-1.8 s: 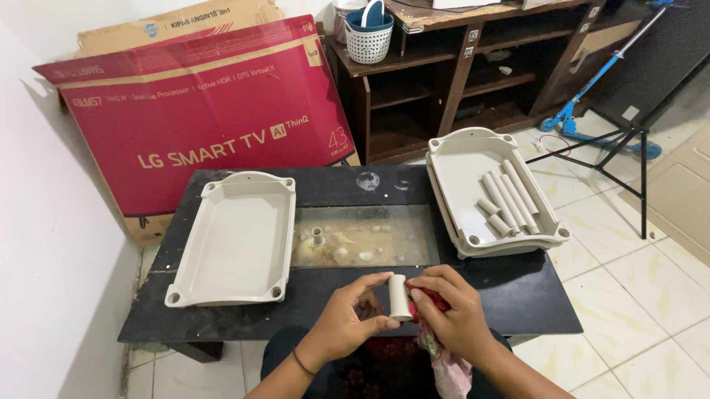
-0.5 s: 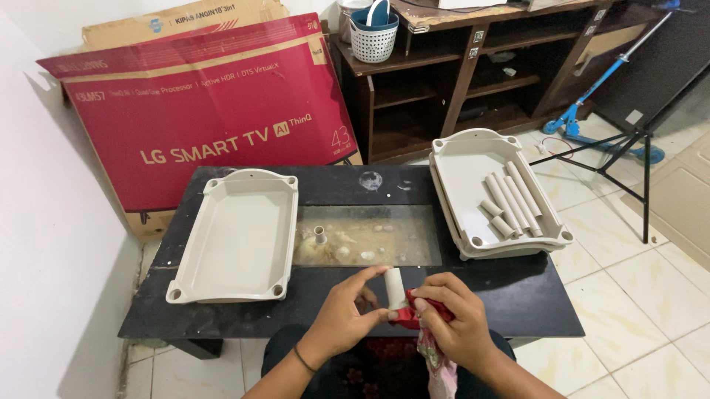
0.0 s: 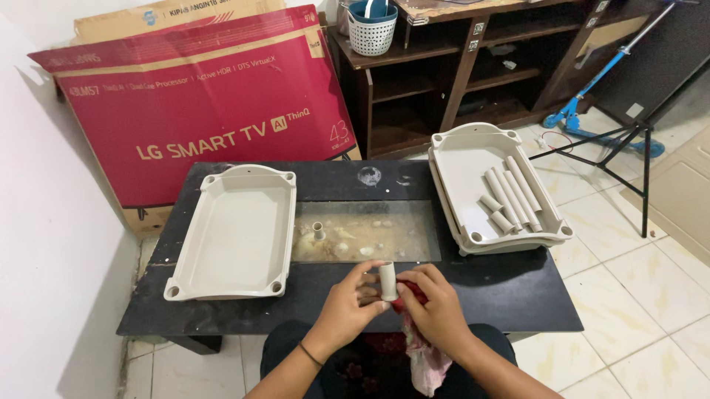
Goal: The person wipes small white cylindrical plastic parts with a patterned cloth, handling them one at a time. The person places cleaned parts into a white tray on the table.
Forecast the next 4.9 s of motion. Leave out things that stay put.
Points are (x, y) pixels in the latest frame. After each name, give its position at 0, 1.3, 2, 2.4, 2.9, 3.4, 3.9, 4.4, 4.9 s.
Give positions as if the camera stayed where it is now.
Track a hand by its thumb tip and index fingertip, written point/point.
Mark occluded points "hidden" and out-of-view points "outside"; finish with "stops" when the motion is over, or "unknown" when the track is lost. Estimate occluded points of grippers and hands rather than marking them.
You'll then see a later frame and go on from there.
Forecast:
short white plastic tube: (388, 282) (316, 244) (315, 244) (319, 245) stops
short white plastic tube: (490, 204) (490, 204) (490, 204) (490, 204) (490, 204) (490, 204) (512, 204) (501, 201) (485, 193)
red floral patterned cloth: (419, 335) (434, 299) stops
left hand: (387, 308)/(384, 265) (313, 246)/(313, 242) (318, 249)/(307, 235) (327, 235)/(320, 226) (432, 208)/(428, 199) (494, 216)/(492, 207) (494, 211)/(495, 202) (498, 205)/(496, 200) (480, 189)/(467, 179)
right hand: (401, 287)/(401, 276) (338, 256)/(330, 241) (335, 254)/(327, 245) (372, 240)/(367, 232) (465, 203)/(460, 192) (528, 212)/(524, 201) (512, 214)/(511, 209) (501, 214)/(503, 212) (489, 198)/(489, 194)

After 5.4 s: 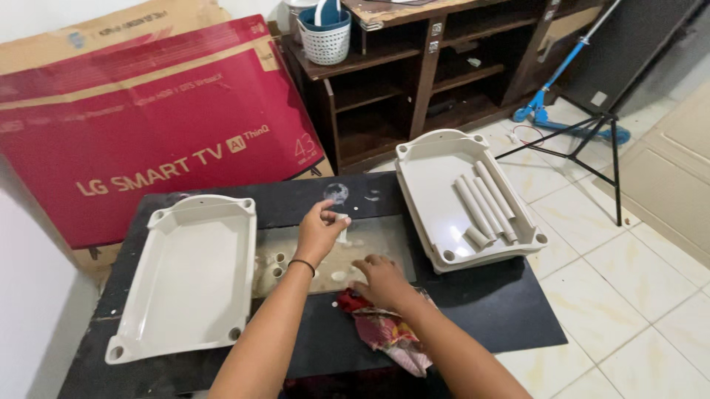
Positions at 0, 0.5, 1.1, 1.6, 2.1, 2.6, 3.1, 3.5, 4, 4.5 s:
short white plastic tube: (342, 231) (311, 272) (338, 294) (360, 346) (352, 378) (344, 370) (332, 337) (351, 320) (349, 310) (348, 312)
red floral patterned cloth: (384, 329) (410, 315) (370, 302) (388, 332) (381, 354) (390, 342) (382, 327) (394, 315) (389, 301) (388, 309)
left hand: (348, 221)/(332, 203) (323, 259)/(309, 243) (343, 275)/(333, 261) (355, 304)/(348, 287) (354, 327)/(344, 315) (344, 334)/(336, 314) (344, 300)/(343, 289) (362, 329)/(355, 282) (362, 323)/(352, 271) (363, 321)/(353, 272)
right hand: (353, 284)/(358, 261) (362, 307)/(369, 291) (368, 286)/(359, 271) (389, 303)/(381, 283) (384, 330)/(370, 309) (378, 336)/(374, 303) (370, 331)/(367, 301) (385, 313)/(381, 287) (382, 311)/(377, 285) (377, 322)/(369, 295)

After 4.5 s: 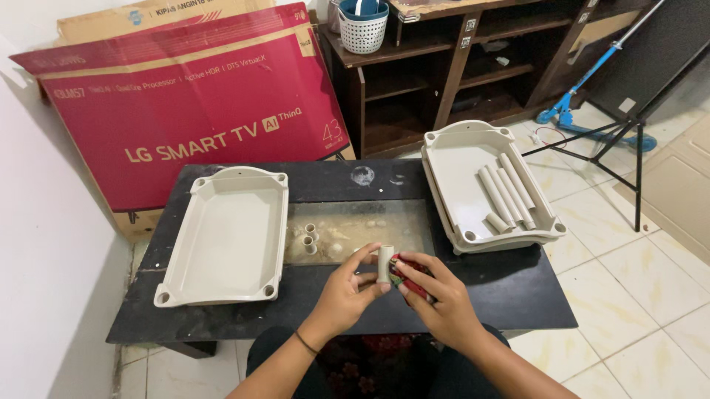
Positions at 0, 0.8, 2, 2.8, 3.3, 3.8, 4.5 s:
short white plastic tube: (385, 266) (389, 273) (395, 283) (393, 284) (390, 285) (396, 291) (398, 294)
red floral patterned cloth: (414, 279) (415, 289) (426, 293) (424, 297) (421, 304) (428, 297) (428, 300)
left hand: (389, 288)/(381, 242) (394, 296)/(385, 251) (398, 306)/(391, 259) (396, 306)/(387, 264) (393, 308)/(386, 263) (398, 314)/(393, 268) (398, 317)/(395, 272)
right hand: (403, 289)/(398, 262) (406, 283)/(406, 267) (414, 287)/(413, 276) (416, 287)/(412, 279) (411, 296)/(407, 285) (416, 287)/(414, 279) (417, 291)/(415, 281)

